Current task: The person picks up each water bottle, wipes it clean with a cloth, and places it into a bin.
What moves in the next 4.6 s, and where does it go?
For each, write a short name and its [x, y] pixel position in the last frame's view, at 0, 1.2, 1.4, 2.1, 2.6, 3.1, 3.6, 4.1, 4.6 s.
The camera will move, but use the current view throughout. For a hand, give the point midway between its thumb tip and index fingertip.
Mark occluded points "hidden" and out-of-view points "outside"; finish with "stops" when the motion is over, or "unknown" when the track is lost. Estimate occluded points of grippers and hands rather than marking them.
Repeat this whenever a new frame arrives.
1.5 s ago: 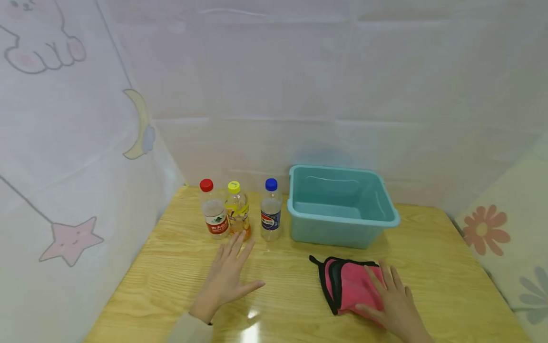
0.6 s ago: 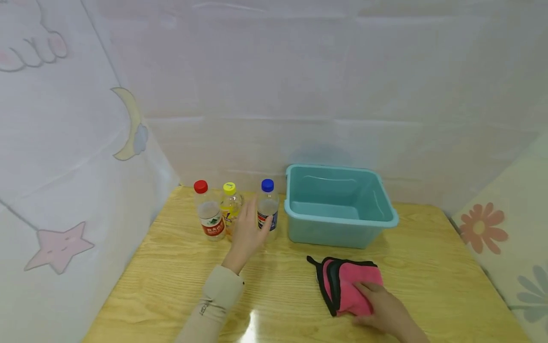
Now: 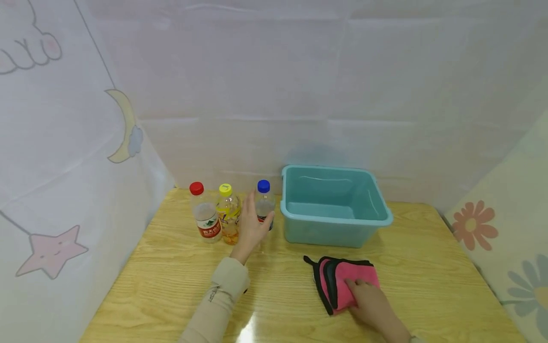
clear bottle with blue cap: [265, 212] [272, 226] [276, 230] [290, 250] [296, 257] stops
pink cloth with black trim: [345, 283] [357, 290] [361, 290] [362, 278] [357, 268] [348, 262] [329, 259] [323, 260] [321, 264]
left hand: [269, 200] [279, 217] [283, 223] [298, 243] [305, 249] stops
right hand: [354, 297] [377, 293] [376, 292] [375, 286] [370, 278] [358, 270] [339, 261] [331, 262] [326, 271]

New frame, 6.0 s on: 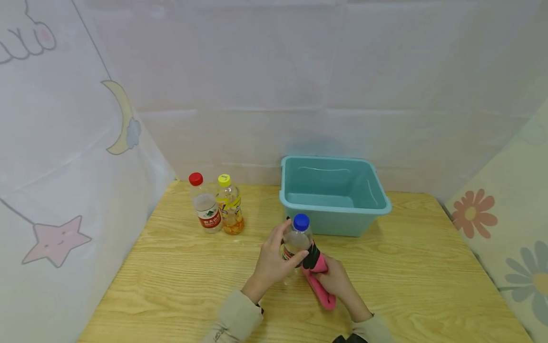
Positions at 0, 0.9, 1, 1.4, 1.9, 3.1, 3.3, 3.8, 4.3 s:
pink cloth with black trim: [318, 272] [329, 257] [329, 257] [331, 255] [327, 258] [321, 273] [320, 273] [319, 272] [327, 263]
right hand: [317, 267] [335, 263] [336, 262] [338, 262] [332, 264] [319, 270] [319, 270] [320, 270] [330, 266]

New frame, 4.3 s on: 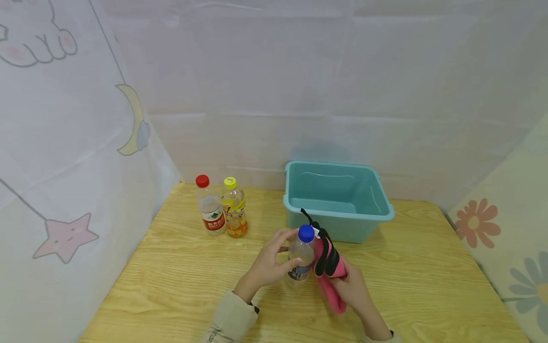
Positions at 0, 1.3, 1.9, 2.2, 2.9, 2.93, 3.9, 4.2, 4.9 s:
pink cloth with black trim: [330, 267] [329, 260] [326, 260] [324, 264] [321, 278] [321, 278] [324, 275] [327, 273] [337, 263]
right hand: [333, 270] [335, 265] [326, 265] [323, 269] [320, 275] [320, 275] [329, 272] [333, 272] [346, 263]

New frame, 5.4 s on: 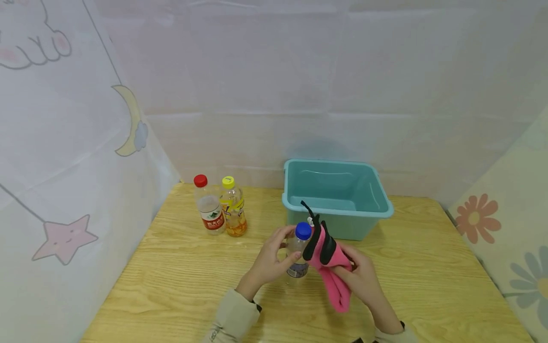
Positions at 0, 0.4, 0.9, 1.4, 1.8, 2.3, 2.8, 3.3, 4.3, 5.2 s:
pink cloth with black trim: [329, 261] [327, 262] [325, 268] [321, 276] [319, 282] [321, 283] [326, 278] [333, 268] [323, 257] [319, 269]
right hand: [335, 255] [330, 256] [326, 264] [323, 268] [321, 273] [322, 274] [331, 274] [339, 270] [329, 257] [322, 269]

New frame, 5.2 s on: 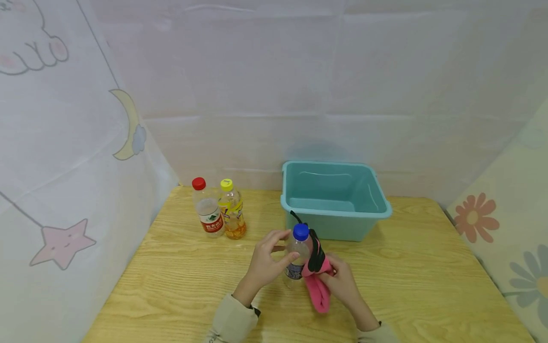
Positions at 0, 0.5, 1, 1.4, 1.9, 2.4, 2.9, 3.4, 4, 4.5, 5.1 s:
pink cloth with black trim: [318, 271] [315, 279] [315, 282] [317, 284] [325, 275] [326, 262] [320, 260] [318, 265] [315, 273] [314, 278] [318, 276]
right hand: [321, 270] [319, 275] [320, 278] [321, 282] [331, 274] [334, 265] [326, 259] [322, 266] [319, 270] [317, 273] [323, 273]

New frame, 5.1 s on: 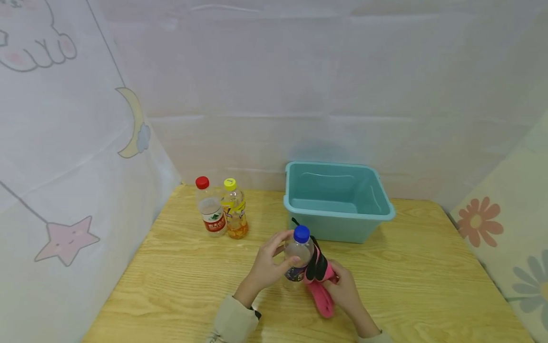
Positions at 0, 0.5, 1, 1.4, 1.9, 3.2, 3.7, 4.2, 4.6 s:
pink cloth with black trim: [320, 277] [329, 268] [328, 258] [325, 255] [323, 261] [320, 279] [326, 269] [327, 256] [325, 255]
right hand: [326, 274] [337, 270] [335, 260] [331, 257] [326, 260] [323, 274] [333, 270] [335, 256] [330, 253]

